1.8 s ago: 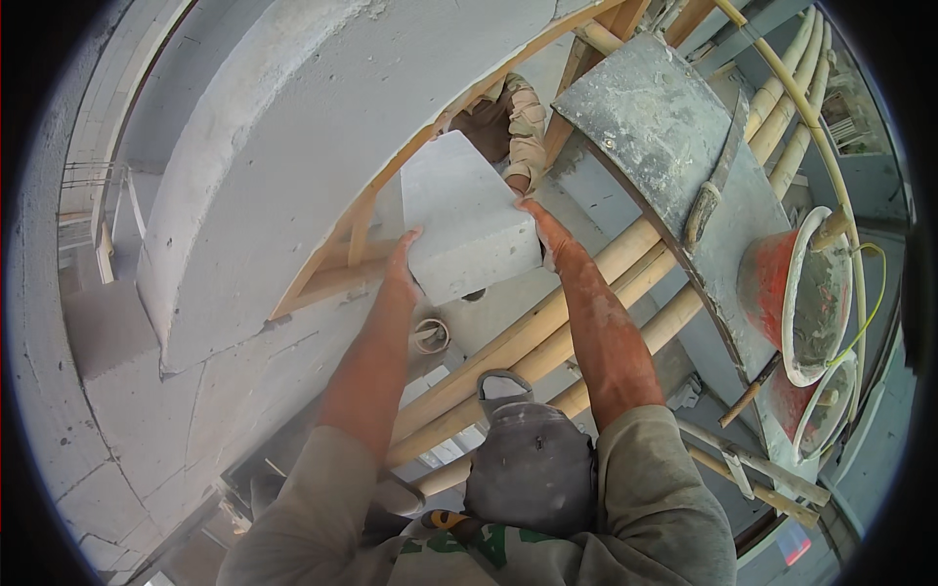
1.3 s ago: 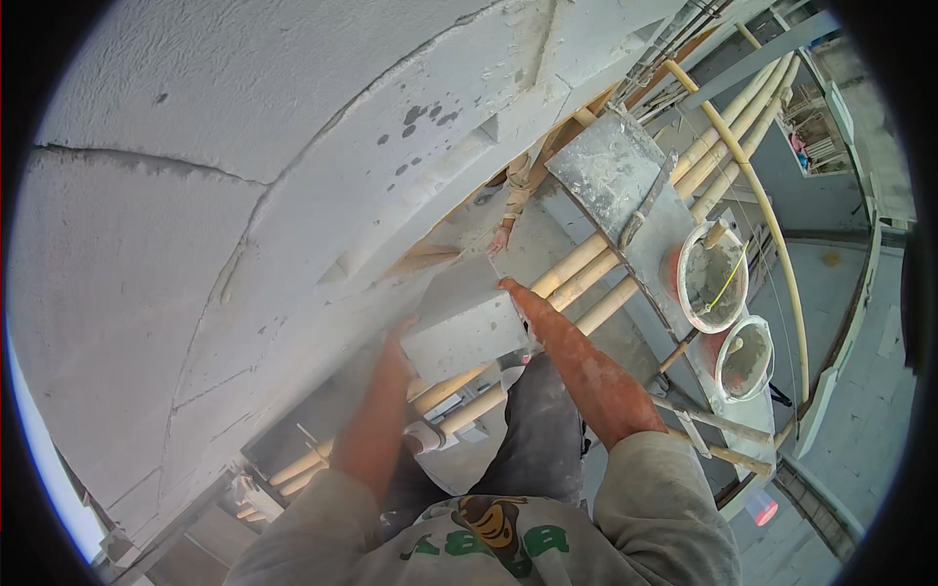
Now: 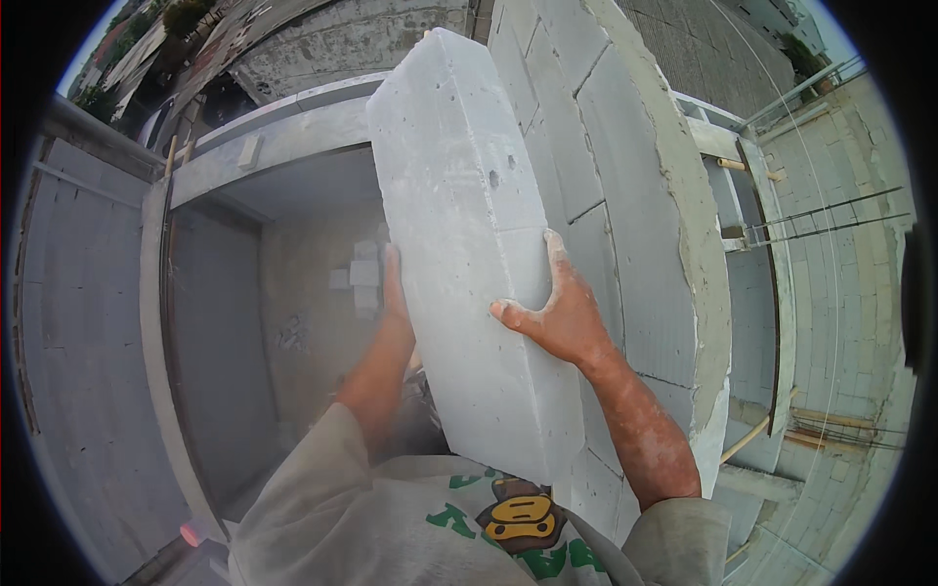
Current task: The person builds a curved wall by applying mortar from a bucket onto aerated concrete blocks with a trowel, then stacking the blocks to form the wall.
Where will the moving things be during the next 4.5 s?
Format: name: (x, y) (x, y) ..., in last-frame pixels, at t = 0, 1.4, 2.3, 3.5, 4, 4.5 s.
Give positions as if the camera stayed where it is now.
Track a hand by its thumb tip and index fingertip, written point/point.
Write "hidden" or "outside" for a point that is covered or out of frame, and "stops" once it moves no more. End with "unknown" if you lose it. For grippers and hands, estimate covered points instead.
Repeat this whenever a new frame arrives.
white aerated concrete block: (472, 249) (671, 30) (664, 25) (696, 59) (711, 68) (711, 64)
left hand: (394, 243)/(436, 234) (621, 23)/(622, 64) (611, 18)/(603, 46) outside outside outside
right hand: (506, 305)/(561, 241) (700, 28)/(730, 21) (688, 29)/(722, 27) (666, 222)/(696, 233) (655, 228)/(712, 217) (656, 223)/(710, 225)

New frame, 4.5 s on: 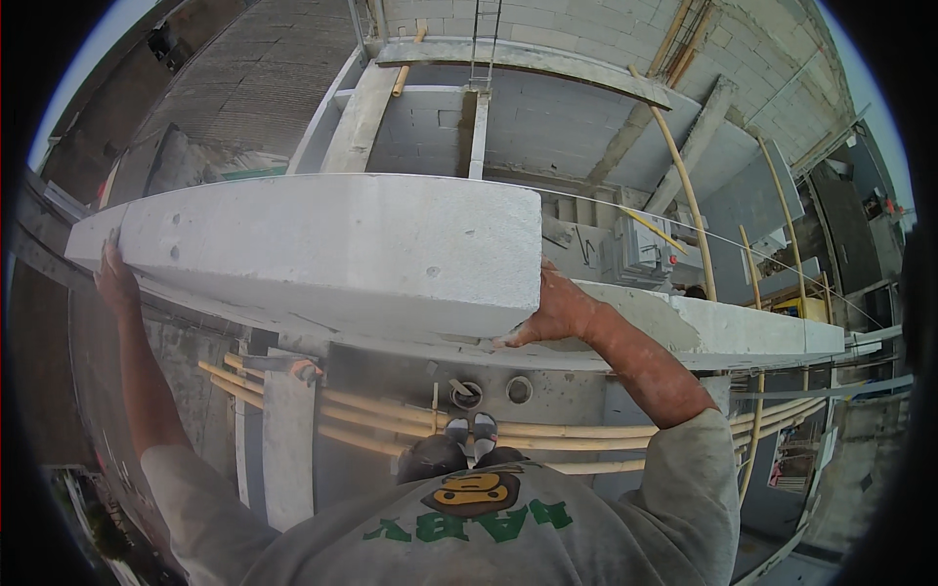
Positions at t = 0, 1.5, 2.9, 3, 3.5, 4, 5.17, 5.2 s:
white aerated concrete block: (337, 249) (324, 254) (483, 308) stops
wooden-handled trowel: hidden hidden (730, 453) (730, 453) (730, 453) (730, 453) (720, 475) (721, 475)
left hand: (113, 247)/(114, 229) (121, 236)/(120, 217) (349, 346)/(350, 350) (439, 390)/(437, 388) (617, 387)/(606, 386) (639, 419)/(632, 416) (728, 449)/(724, 442) (727, 448)/(723, 440)
right hand: (507, 349)/(513, 258) (491, 344)/(502, 280) (635, 480)/(638, 484) (635, 484)/(637, 487) (678, 506)/(671, 513) (721, 444)/(718, 448) (717, 481)/(712, 486) (717, 483)/(713, 488)

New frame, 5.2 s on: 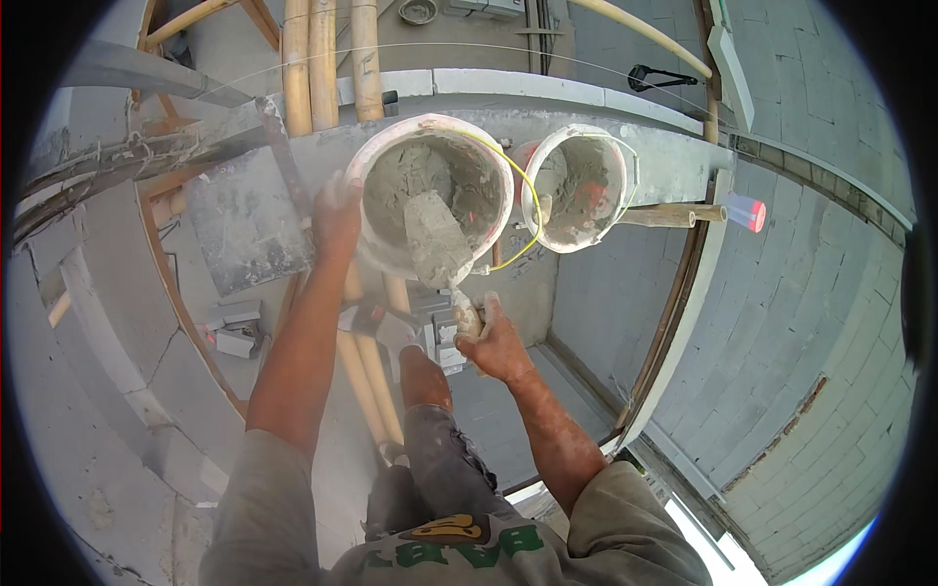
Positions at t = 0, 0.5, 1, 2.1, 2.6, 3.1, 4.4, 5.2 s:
mortar bucket with white handle: (576, 188) (576, 188) (571, 186) (354, 549) outside outside outside outside
wooden-handled trowel: (548, 190) (548, 190) (548, 190) (362, 544) (363, 540) (349, 579) outside outside
wooden-handled trowel: (441, 256) (440, 248) (425, 227) (425, 227) (425, 227) hidden hidden hidden
left hand: (355, 184)/(335, 177) (347, 227)/(342, 231) (321, 238)/(321, 235) outside/(262, 569) outside outside outside outside
right hand: (461, 338)/(475, 312) (457, 328)/(470, 297) (565, 233)/(554, 237) (467, 503)/(462, 453) (416, 576)/(399, 561) (372, 580)/(359, 579) outside outside

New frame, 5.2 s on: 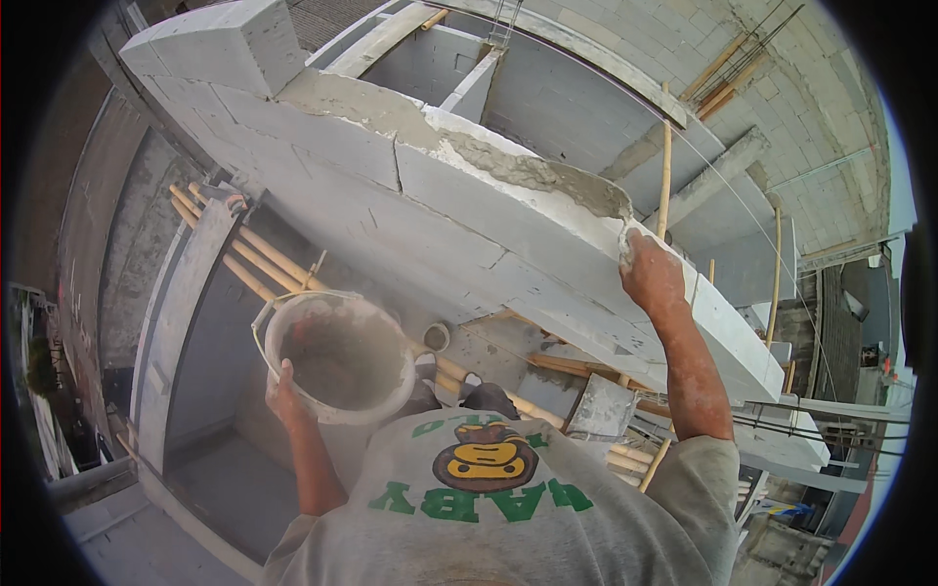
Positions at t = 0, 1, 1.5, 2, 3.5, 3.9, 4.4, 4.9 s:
mortar bucket with white handle: (340, 357) (306, 289) (296, 277) (286, 280) (249, 258) (241, 231) (230, 208) (220, 199)
wooden-handled trowel: (613, 212) (598, 310) (638, 316) (500, 220) (267, 91) (273, 210) (267, 230) (243, 242)
left hand: (287, 361)/(282, 352) (265, 277)/(266, 278) (256, 273)/(258, 273) (250, 277)/(251, 278) (214, 257)/(216, 255) (209, 227)/(213, 225) (202, 205)/(207, 199) (186, 200)/(191, 191)
right hand: (628, 263)/(634, 244) (551, 352)/(572, 350) (616, 356)/(623, 365) (495, 228)/(505, 258) (259, 119)/(260, 131) (285, 236)/(298, 234) (287, 260)/(283, 243) (258, 265)/(264, 257)

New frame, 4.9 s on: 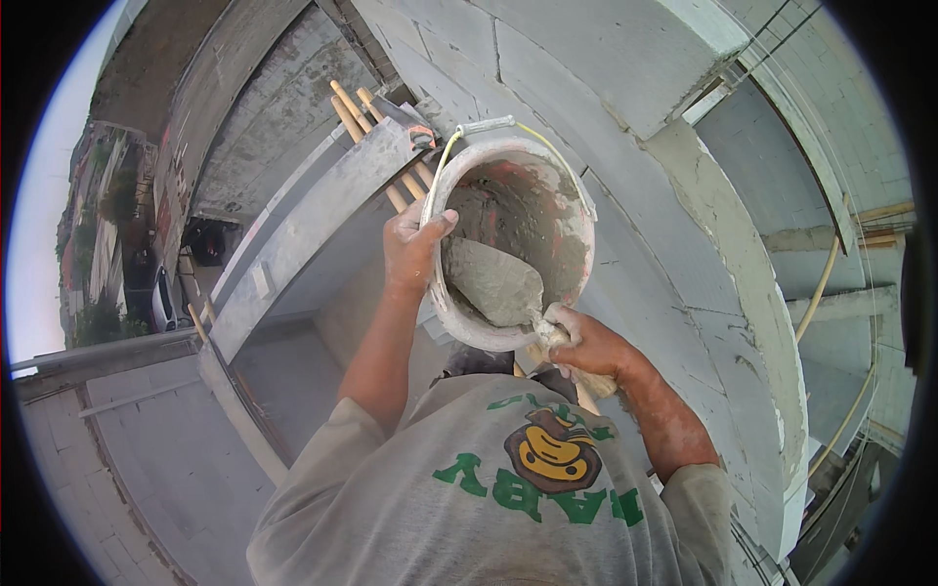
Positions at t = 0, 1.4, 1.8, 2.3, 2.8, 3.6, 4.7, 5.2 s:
mortar bucket with white handle: (510, 242) (506, 264) (499, 252) (490, 256) (494, 249) (546, 287) (600, 355) (601, 374)
wooden-handled trowel: (516, 300) (632, 148) (628, 162) (586, 136) (704, 195) (782, 400) (788, 461) (623, 386)
left hand: (450, 216)/(449, 193) (447, 219)/(448, 208) (441, 215)/(446, 207) (433, 224)/(438, 219) (456, 226)/(456, 219) (517, 260)/(518, 247) (579, 325)/(582, 317) (592, 337)/(599, 329)
right hand: (546, 359)/(537, 329) (502, 173)/(565, 172) (528, 160)/(569, 173) (477, 153)/(520, 161) (615, 214)/(627, 215) (740, 437)/(755, 432) (744, 492)/(754, 492) (599, 423)/(608, 417)

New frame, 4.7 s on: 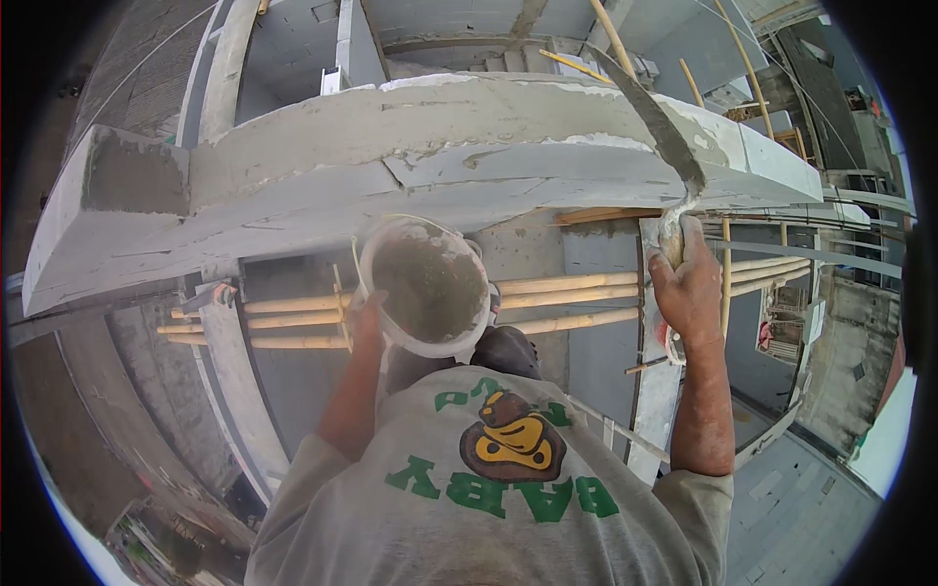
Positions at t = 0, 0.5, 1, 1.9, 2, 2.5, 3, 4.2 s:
mortar bucket with white handle: (425, 287) (434, 302) (445, 290) (383, 294) (373, 296) (371, 296) (364, 289) (361, 291)
wooden-handled trowel: (674, 158) (471, 281) (441, 319) (639, 174) (595, 167) (427, 189) (615, 174) (515, 207)
left hand: (379, 296)/(378, 284) (387, 295)/(392, 279) (405, 276)/(411, 265) (332, 297)/(336, 295) (322, 306)/(327, 302) (320, 307)/(323, 303) (316, 296)/(321, 291) (315, 300)/(319, 297)
right hand: (662, 247)/(677, 230) (488, 329)/(493, 314) (457, 356)/(461, 340) (619, 253)/(643, 232) (575, 261)/(600, 237) (436, 292)/(452, 248) (561, 248)/(601, 228) (550, 249)/(537, 264)

